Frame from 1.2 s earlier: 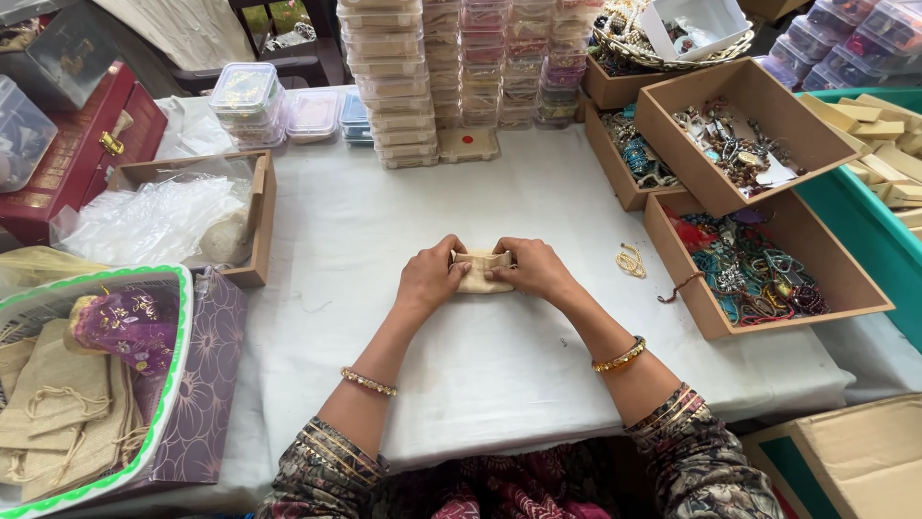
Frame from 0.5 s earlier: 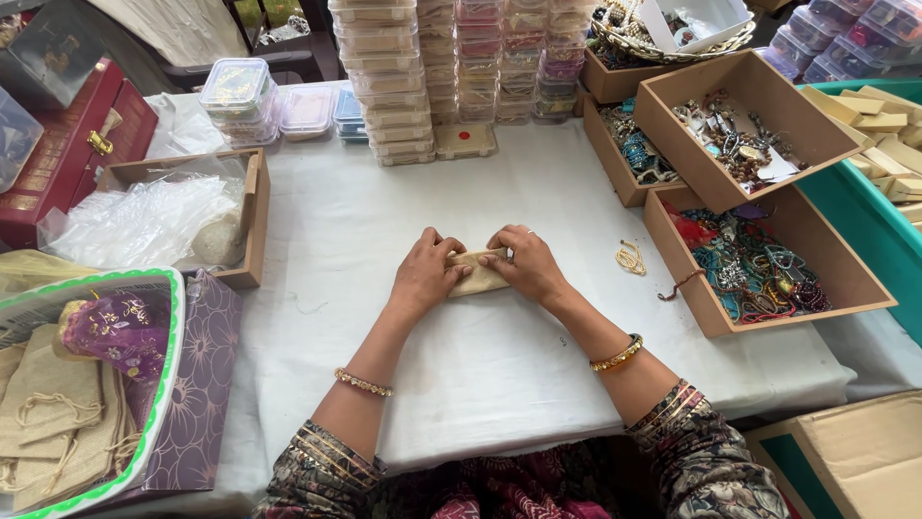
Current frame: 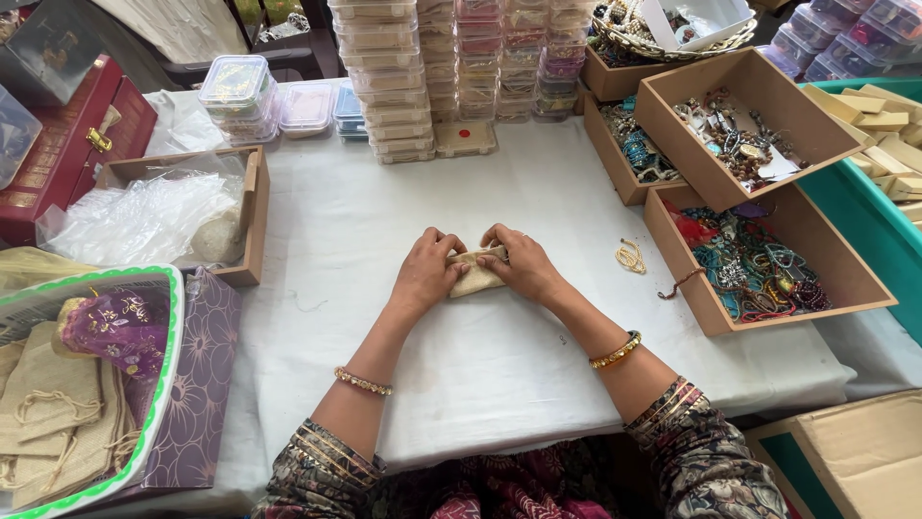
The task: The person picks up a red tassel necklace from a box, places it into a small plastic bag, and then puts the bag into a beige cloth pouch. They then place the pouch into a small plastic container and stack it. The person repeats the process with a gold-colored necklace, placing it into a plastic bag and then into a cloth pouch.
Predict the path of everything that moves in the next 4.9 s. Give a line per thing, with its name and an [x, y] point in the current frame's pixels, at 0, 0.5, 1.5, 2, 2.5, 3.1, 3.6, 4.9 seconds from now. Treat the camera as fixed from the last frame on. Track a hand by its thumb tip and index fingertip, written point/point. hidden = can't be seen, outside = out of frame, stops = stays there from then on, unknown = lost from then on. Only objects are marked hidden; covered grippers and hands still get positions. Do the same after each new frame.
beige cloth drawstring pouch: [477, 272] [468, 262] [482, 236] [477, 244] [482, 257] [462, 243] [479, 246] [461, 252]
left hand: [467, 266]/[460, 254] [444, 223]/[449, 215] [473, 249]/[473, 220] [478, 246]/[483, 228] [480, 255]/[489, 244] [462, 238]/[464, 234] [435, 218]/[474, 230] [466, 253]/[459, 211]
right hand: [477, 260]/[487, 249] [481, 261]/[483, 251] [490, 233]/[500, 221] [488, 237]/[500, 235] [501, 240]/[484, 234] [480, 256]/[469, 230] [493, 239]/[488, 225] [468, 261]/[464, 238]

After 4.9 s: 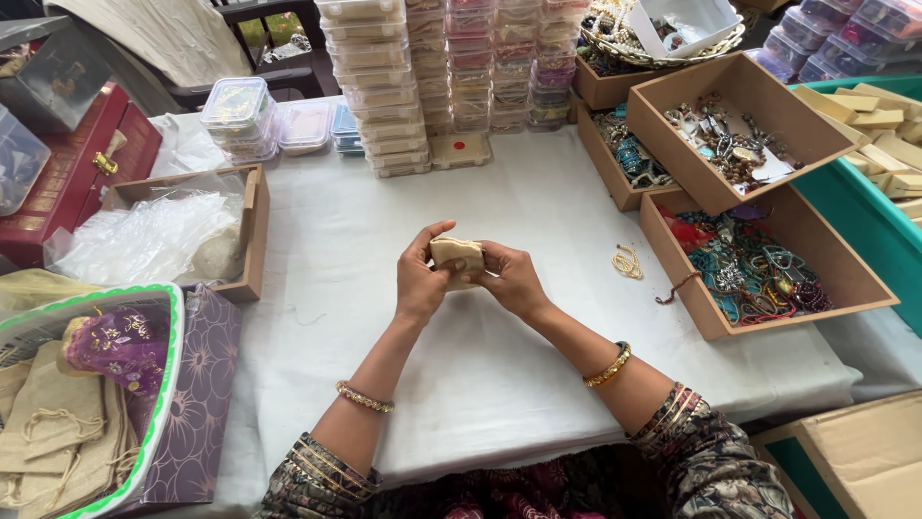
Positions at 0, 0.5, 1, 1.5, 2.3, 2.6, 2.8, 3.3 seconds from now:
beige cloth drawstring pouch: [458, 262] [460, 268] [460, 268] [463, 282] [467, 293] [463, 295] stops
left hand: [463, 263]/[455, 223] [458, 266]/[457, 220] [462, 263]/[458, 245] [457, 263]/[454, 256] [468, 267]/[462, 265] [466, 265]/[457, 267] [469, 262]/[457, 267] [453, 262]/[443, 266]
right hand: [465, 271]/[461, 248] [466, 264]/[456, 245] [471, 260]/[457, 248] [461, 271]/[455, 258] [460, 285]/[454, 272] stops

